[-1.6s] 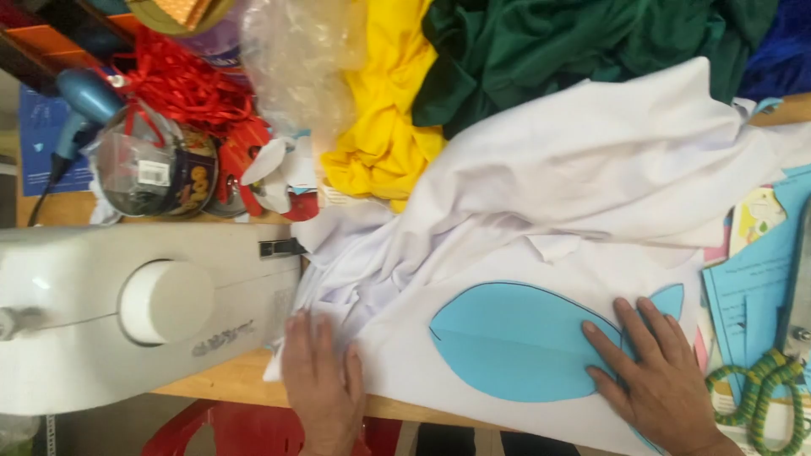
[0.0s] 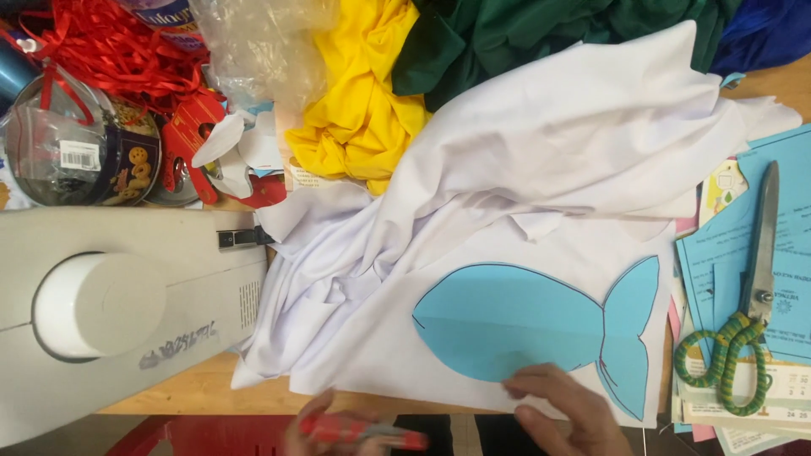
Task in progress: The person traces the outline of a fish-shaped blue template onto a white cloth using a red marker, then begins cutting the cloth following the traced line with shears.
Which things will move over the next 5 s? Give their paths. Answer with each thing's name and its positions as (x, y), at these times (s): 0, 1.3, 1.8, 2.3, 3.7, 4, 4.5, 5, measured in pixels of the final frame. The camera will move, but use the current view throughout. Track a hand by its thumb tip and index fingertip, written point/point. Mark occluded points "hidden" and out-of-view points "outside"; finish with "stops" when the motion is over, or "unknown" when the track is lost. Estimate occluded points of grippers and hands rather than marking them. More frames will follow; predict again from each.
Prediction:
red marker: (378, 436) (593, 299) (597, 300) (603, 322) (565, 283) (508, 287) (497, 283) (461, 301)
red marker cap: (324, 427) (517, 311) (526, 337) hidden (492, 364) (481, 354) (471, 349) (470, 352)
left hand: (377, 422)/(324, 390) (528, 317)/(508, 307) (538, 346)/(506, 350) unknown
right hand: (520, 410)/(503, 385) (597, 302)/(570, 290) (576, 295)/(580, 302) (580, 333)/(585, 325) (557, 291)/(559, 276) (491, 296)/(497, 282) (478, 291)/(485, 277) (442, 309)/(448, 294)

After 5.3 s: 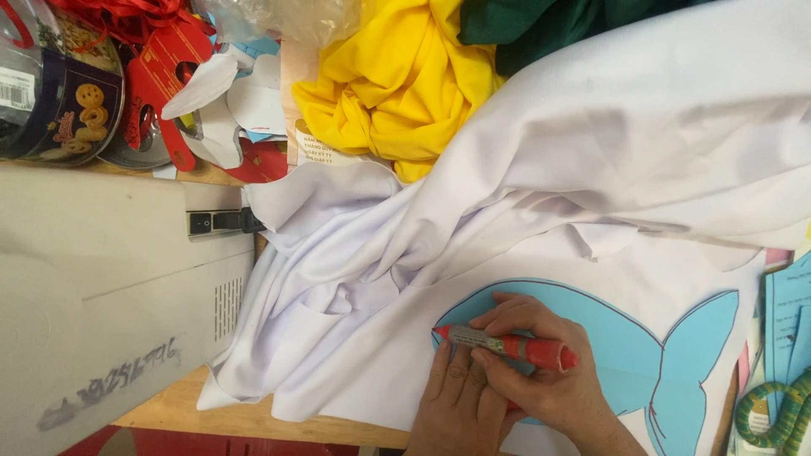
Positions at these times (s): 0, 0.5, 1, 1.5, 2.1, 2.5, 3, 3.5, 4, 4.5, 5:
red marker: (507, 345) (503, 346) (505, 343) (514, 338) (527, 328) (540, 324) (555, 321) (575, 315) (588, 312) (594, 313) (608, 311)
red marker cap: (512, 407) (511, 406) (511, 405) (514, 400) (514, 397) (516, 399) (517, 400) (518, 398) (522, 395) (541, 364) (544, 357)
left hand: (539, 397)/(498, 357) (533, 390)/(501, 351) (536, 390)/(499, 353) (540, 399)/(499, 354) (537, 404)/(497, 386) (535, 410)/(497, 385) (538, 413)/(499, 384) (539, 411)/(501, 383) (543, 409)/(506, 385) (553, 365)/(513, 368) (555, 363)/(516, 363)
right hand: (479, 352)/(489, 335) (474, 352)/(484, 336) (481, 349)/(486, 333) (484, 344)/(494, 327) (496, 334)/(510, 315) (510, 327)/(528, 313) (525, 320)/(544, 307) (543, 316)/(566, 301) (555, 312)/(579, 298) (560, 312)/(582, 299) (574, 310)/(600, 298)

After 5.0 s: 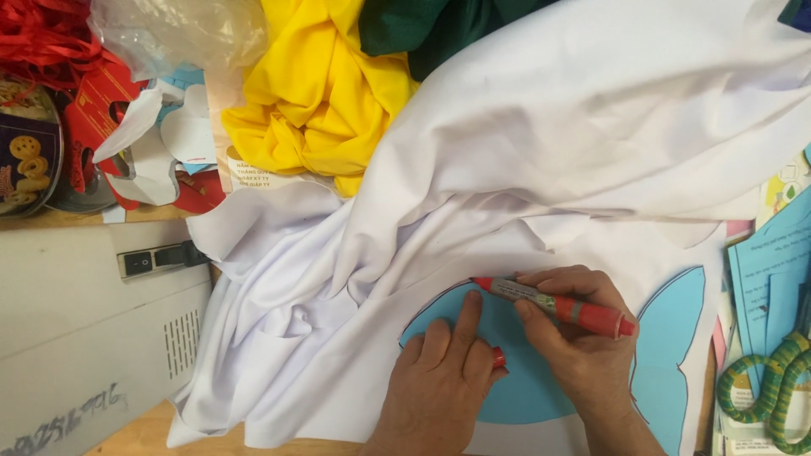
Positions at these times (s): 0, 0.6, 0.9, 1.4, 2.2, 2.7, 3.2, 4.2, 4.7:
red marker: (555, 305) (584, 306) (592, 308) (604, 309) (644, 320) (666, 329) (681, 337) (715, 350) (733, 360)
red marker cap: (498, 358) (507, 354) (513, 354) (544, 361) (558, 362) (563, 362) (567, 361) (621, 379) hidden
left hand: (509, 363)/(470, 368) (522, 354)/(477, 362) (526, 353)/(485, 362) (557, 362)/(519, 359) (564, 358)/(533, 360) (567, 363)/(537, 358) (574, 359)/(541, 360) (617, 375)/(591, 375) (627, 370)/(601, 374)
right hand: (523, 307)/(545, 293) (552, 305)/(577, 291) (559, 306)/(585, 293) (571, 307)/(597, 295) (609, 316)/(639, 305) (630, 324)/(658, 310) (641, 331)/(676, 319) (673, 341)/(707, 332) (691, 351)/(727, 341)

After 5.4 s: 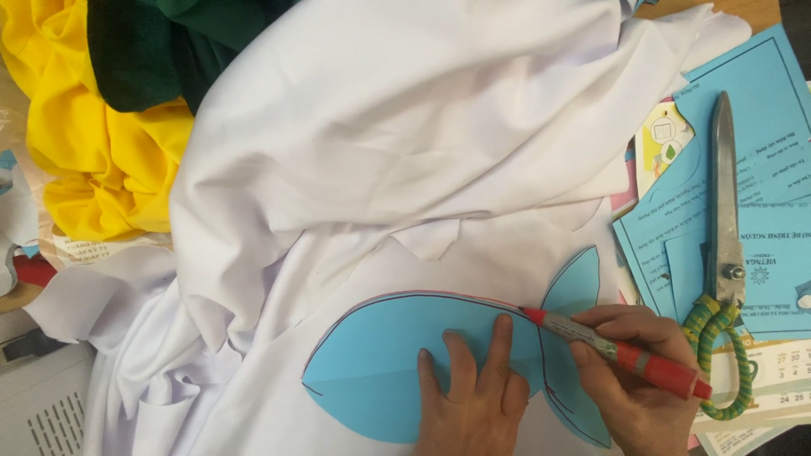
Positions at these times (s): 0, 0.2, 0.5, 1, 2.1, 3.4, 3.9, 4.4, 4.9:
red marker: (615, 351) (615, 352) (631, 360) (631, 361) (646, 334) (684, 299) (691, 298) (693, 329) (695, 324)
left hand: (514, 375)/(502, 385) (512, 377)/(501, 385) (522, 372)/(503, 386) (518, 373)/(503, 385) (527, 370)/(504, 389) (535, 372)/(505, 386) (533, 366)/(505, 386) (535, 368)/(508, 386) (604, 371)/(586, 375)
right hand: (577, 345)/(606, 334) (579, 349)/(608, 334) (590, 352)/(621, 341) (589, 352)/(619, 341) (608, 325)/(643, 315) (640, 281)/(686, 274) (646, 282)/(695, 276) (666, 316)/(698, 310) (669, 316)/(702, 304)

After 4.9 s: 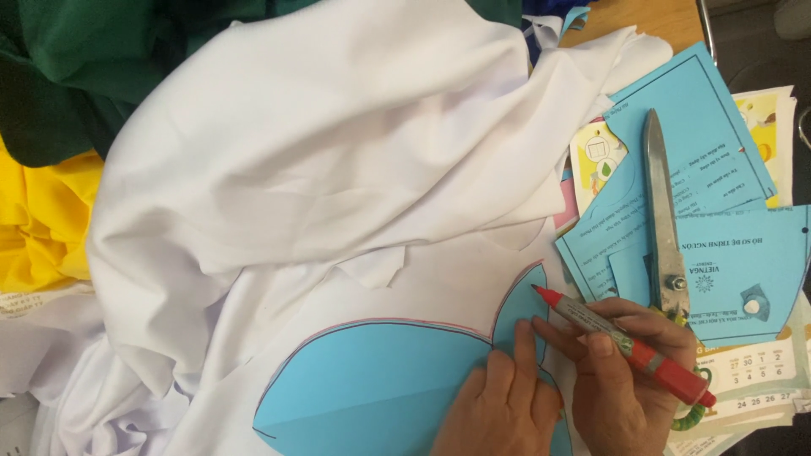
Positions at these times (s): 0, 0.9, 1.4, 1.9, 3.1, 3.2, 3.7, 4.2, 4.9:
red marker: (622, 343) (656, 292) (638, 301) (635, 296) (631, 308) stops
left hand: (549, 391)/(531, 397) (553, 374)/(540, 368) (552, 367)/(541, 370) (548, 359)/(540, 368) (542, 354)/(541, 365) stops
right hand: (598, 337)/(628, 323) (635, 291)/(664, 274) (604, 294)/(635, 282) (601, 287)/(634, 278) (593, 296)/(624, 288) (589, 296)/(619, 287) (591, 296)/(620, 287) (595, 293)/(626, 288) (593, 298)/(621, 293)

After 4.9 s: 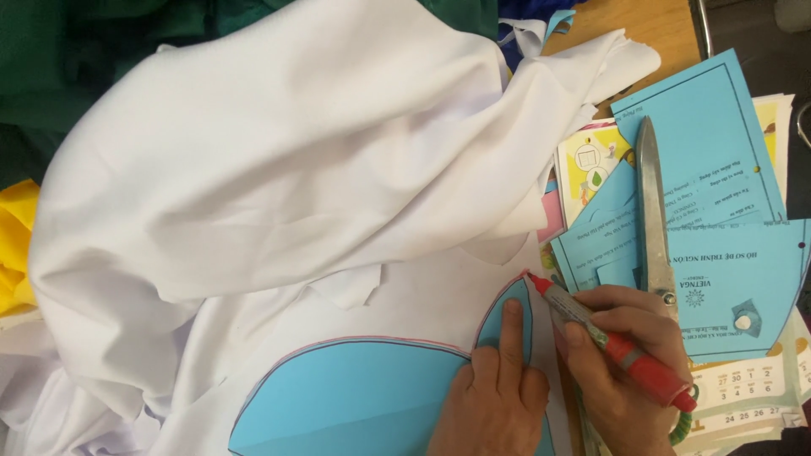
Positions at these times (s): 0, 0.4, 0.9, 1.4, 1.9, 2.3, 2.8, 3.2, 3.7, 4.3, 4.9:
red marker: (610, 339) (617, 348) (616, 352) (619, 364) (623, 378) (625, 398) (620, 429) (618, 449) outside outside outside
left hand: (518, 377)/(522, 390) (521, 375)/(523, 392) (521, 375)/(523, 391) (524, 375)/(522, 390) (520, 387)/(521, 389) (509, 395)/(514, 392) (510, 393)/(513, 391) (511, 399)/(513, 388) (525, 401)/(510, 394) (518, 437)/(518, 425) outside/(528, 435)
right hand: (573, 326)/(601, 322) (580, 332)/(611, 329) (578, 337)/(607, 333) (580, 350)/(605, 346) (582, 363)/(608, 359) (584, 381)/(607, 380) (581, 413)/(606, 410) (578, 433)/(601, 435) (574, 440)/(597, 447) (583, 442)/(608, 441) outside

